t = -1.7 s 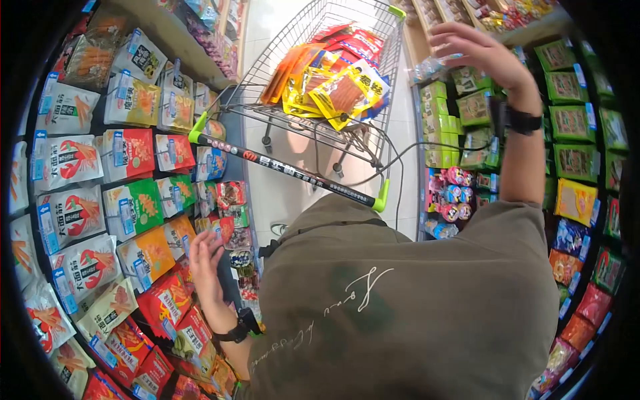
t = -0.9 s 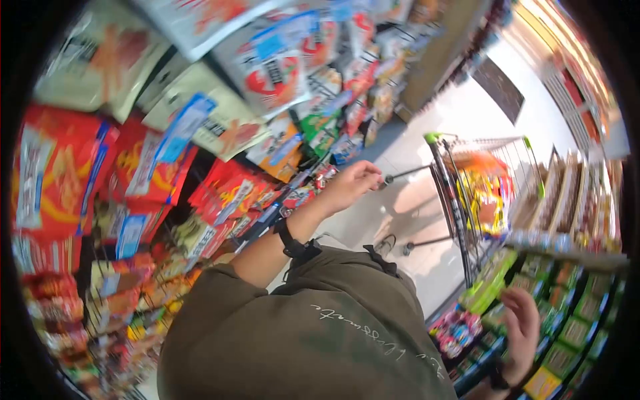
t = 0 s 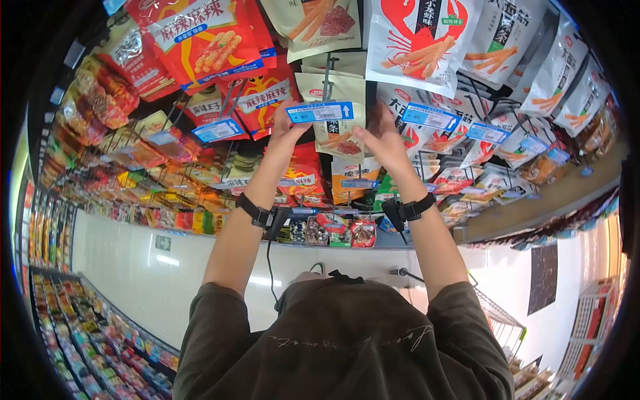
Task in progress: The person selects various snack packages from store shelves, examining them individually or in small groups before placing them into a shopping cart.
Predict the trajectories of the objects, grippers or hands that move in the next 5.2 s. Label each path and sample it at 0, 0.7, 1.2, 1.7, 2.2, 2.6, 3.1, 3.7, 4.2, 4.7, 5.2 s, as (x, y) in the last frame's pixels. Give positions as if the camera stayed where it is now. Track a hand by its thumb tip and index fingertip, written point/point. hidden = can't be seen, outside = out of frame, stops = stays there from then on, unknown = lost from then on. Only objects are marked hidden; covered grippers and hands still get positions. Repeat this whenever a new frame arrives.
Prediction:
cream barbecue spicy-strip packet: (334, 116) (334, 117) (331, 139) (335, 153) (349, 214) (401, 220) (432, 228) (486, 228) (498, 229) (526, 278) (525, 257)
cream barbecue spicy-strip packet: hidden hidden hidden hidden hidden hidden hidden (421, 202) (423, 201) (414, 188) (371, 192)
left hand: (306, 119)/(292, 101) (330, 117)/(321, 98) (314, 122)/(311, 114) (319, 179)/(317, 143) (325, 228)/(337, 194) (396, 235)/(398, 207) (436, 247)/(431, 217) (414, 214)/(408, 191) (414, 212)/(413, 192) (399, 202)/(399, 177) (390, 198)/(392, 210)
right hand: (355, 129)/(377, 101) (348, 105)/(349, 104) (318, 153)/(334, 126) (336, 169)/(348, 150) (383, 222)/(371, 217) (447, 251)/(447, 234) (457, 270)/(456, 252) (493, 257)/(496, 243) (501, 260)/(505, 246) (524, 287)/(520, 267) (516, 272)/(510, 259)

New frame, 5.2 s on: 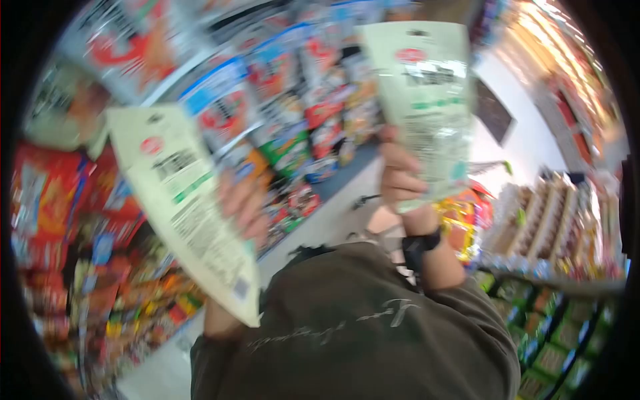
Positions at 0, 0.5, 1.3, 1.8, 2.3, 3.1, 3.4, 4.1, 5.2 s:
cream barbecue spicy-strip packet: (422, 112) (402, 113) (312, 168) (346, 166) (522, 205) hidden hidden hidden hidden
cream barbecue spicy-strip packet: (188, 205) (187, 197) (262, 158) hidden hidden hidden hidden hidden hidden
white crayfish-print snack packet: (222, 108) (222, 108) (222, 108) (222, 108) (222, 108) (222, 108) (222, 108) (221, 108) (204, 112)
left hand: (209, 193)/(221, 200) (205, 198)/(224, 205) (304, 188)/(279, 162) (344, 194)/(330, 164) (300, 181)/(299, 170) (217, 154)/(191, 157) (219, 132)/(176, 128) (229, 118)/(214, 110) (231, 128)/(195, 113)
right hand: (418, 136)/(393, 131) (400, 147)/(376, 141) (328, 183)/(333, 176) (362, 215)/(357, 186) (520, 215)/(518, 209) (419, 174)/(415, 168) (408, 201)/(404, 199) (363, 198)/(360, 192) (344, 190)/(341, 186)

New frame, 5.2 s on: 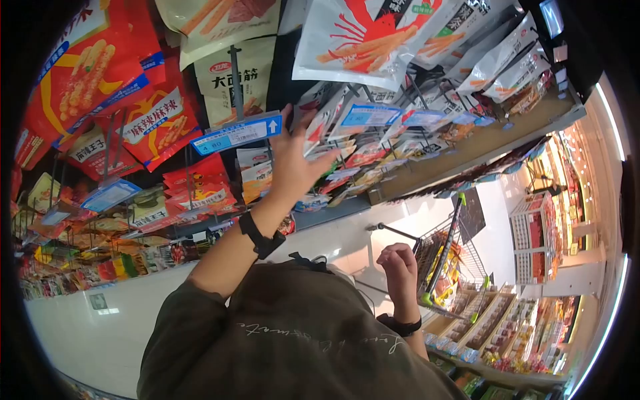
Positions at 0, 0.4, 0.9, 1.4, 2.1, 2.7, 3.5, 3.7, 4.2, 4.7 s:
white crayfish-print snack packet: (322, 120) (323, 117) (317, 119) (313, 134) (341, 139) (370, 176) (348, 211) (343, 215) (314, 218) (306, 221)
white crayfish-print snack packet: (367, 107) (367, 107) (367, 107) (367, 107) (372, 105) (369, 107) (364, 106) (360, 105) (372, 110) (377, 120)
left hand: (336, 153)/(313, 114) (327, 134)/(297, 97) (306, 129)/(295, 111) (306, 139)/(298, 124) (332, 138)/(324, 126) (361, 180)/(356, 171) (333, 229)/(319, 212) (330, 232)/(317, 212) (302, 232)/(290, 213) (293, 232)/(283, 216)
right hand: (392, 255)/(391, 250) (390, 254)/(388, 250) (381, 159)/(389, 143) (370, 101)/(387, 89) (385, 112)/(383, 106) (382, 112)/(375, 115) (373, 118)/(373, 111) (370, 118)/(371, 114) (382, 120)/(375, 115) (391, 125)/(387, 115)

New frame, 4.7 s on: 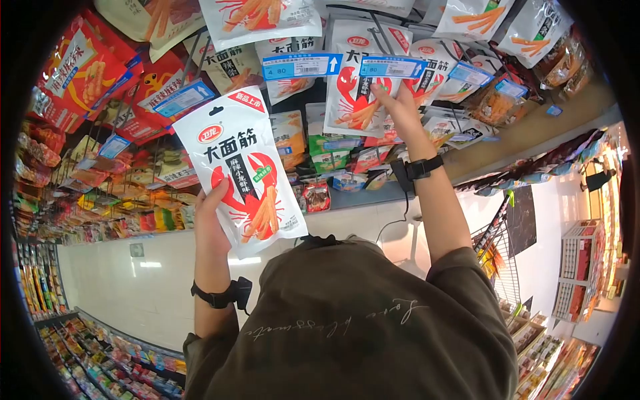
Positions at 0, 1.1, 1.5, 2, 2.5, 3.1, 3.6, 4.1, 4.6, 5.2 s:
white crayfish-print snack packet: (242, 173) (278, 171) (274, 172) (273, 187) (231, 189) (234, 194) (228, 171) (234, 166) (258, 182) (254, 167)
white crayfish-print snack packet: (364, 82) (396, 171) (421, 177) (344, 180) (450, 170) (384, 157) (392, 168) (393, 162) (324, 108) (327, 151)
white spicy-strip packet with green label: hidden (357, 113) (377, 142) (287, 166) (275, 164) (279, 165) (286, 168) (294, 181) (318, 192) (311, 184)
left hand: (225, 181)/(230, 168) (260, 182)/(260, 168) (256, 182)/(258, 166) (304, 187)/(307, 170) (253, 177)/(260, 161) (262, 178)/(267, 161) (263, 180)/(263, 165) (267, 190)/(275, 177) (285, 198)/(293, 184) (288, 189)/(288, 175)
right hand: (375, 86)/(377, 76) (415, 186)/(411, 169) (437, 180)/(424, 165) (367, 173)/(354, 168) (461, 160)/(441, 150) (404, 165)/(394, 156) (407, 182)/(404, 163) (402, 176)/(405, 162) (332, 194)/(333, 172) (329, 197)/(325, 181)

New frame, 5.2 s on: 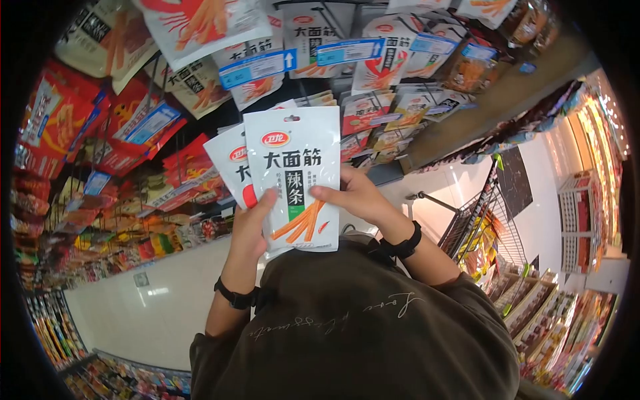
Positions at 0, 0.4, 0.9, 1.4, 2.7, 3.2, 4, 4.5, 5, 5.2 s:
white crayfish-print snack packet: (236, 175) (227, 173) (223, 174) (225, 161) (223, 173) (220, 180) (215, 204) (216, 197) stops
white crayfish-print snack packet: (306, 146) (313, 173) (322, 204) (321, 204) (322, 202) (320, 202) (313, 203) (315, 201) (312, 203) (306, 203)
white spicy-strip packet with green label: (295, 182) (285, 173) (272, 174) (273, 173) (275, 173) (273, 179) (264, 197) (264, 189) (261, 188) (258, 189)
white crayfish-print snack packet: (386, 56) (385, 49) (420, 76) (429, 62) (374, 56) (410, 87) (335, 96) (307, 82) (285, 67) (270, 65)
left hand: (274, 191)/(272, 177) (261, 184)/(265, 172) (253, 186)/(257, 177) (253, 183)/(258, 174) (251, 186)/(254, 176) (252, 192)/(251, 180) (252, 211)/(244, 200) (251, 204)/(246, 194) (249, 204)/(242, 194) (248, 207)/(239, 197)
right hand: (315, 191)/(309, 176) (356, 76)/(404, 59) (412, 78)/(421, 58) (422, 77)/(434, 62) (395, 82)/(406, 58) (419, 103)/(412, 83) (347, 69)/(339, 74) (319, 57)/(318, 61) (314, 53)/(316, 43) (308, 75)/(319, 59)

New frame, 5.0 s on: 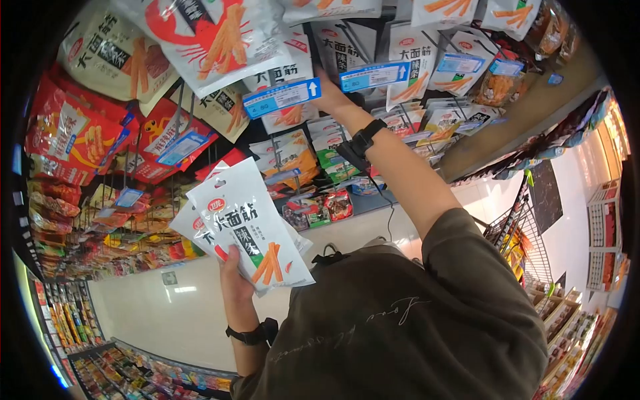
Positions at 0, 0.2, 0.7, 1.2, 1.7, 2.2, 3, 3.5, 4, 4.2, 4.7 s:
white crayfish-print snack packet: (205, 238) (203, 235) (200, 237) (204, 229) (205, 219) (213, 237) (207, 248) (206, 251) (219, 218) (227, 209) (226, 208)
white crayfish-print snack packet: (298, 242) (293, 241) (289, 242) (296, 242) (268, 229) (235, 212) (235, 226) (229, 226) (250, 204) (254, 204) (262, 203)
white spicy-strip packet with green label: (248, 228) (245, 229) (242, 231) (247, 225) (254, 219) (283, 185) (292, 173) (284, 177) (309, 200) (312, 194) (334, 170)
white crayfish-print snack packet: (284, 88) (267, 88) (255, 89) stops
left hand: (234, 245)/(233, 231) (233, 248)/(230, 234) (227, 250)/(229, 236) (229, 243)/(234, 230) (235, 227)/(239, 212) (197, 236)/(214, 223) (189, 245)/(203, 230) (191, 247)/(204, 232) (207, 217)/(217, 207) (215, 206)/(222, 198) (216, 207)/(224, 197)
right hand: (291, 84)/(299, 67) (288, 109)/(301, 87) (282, 111)/(294, 97) (338, 93)/(341, 90) (268, 247)/(260, 209) (292, 191)/(291, 175) (313, 157)/(305, 156) (305, 165)/(295, 165) (317, 189)/(309, 188) (323, 186)/(320, 182) (345, 165)/(343, 162)

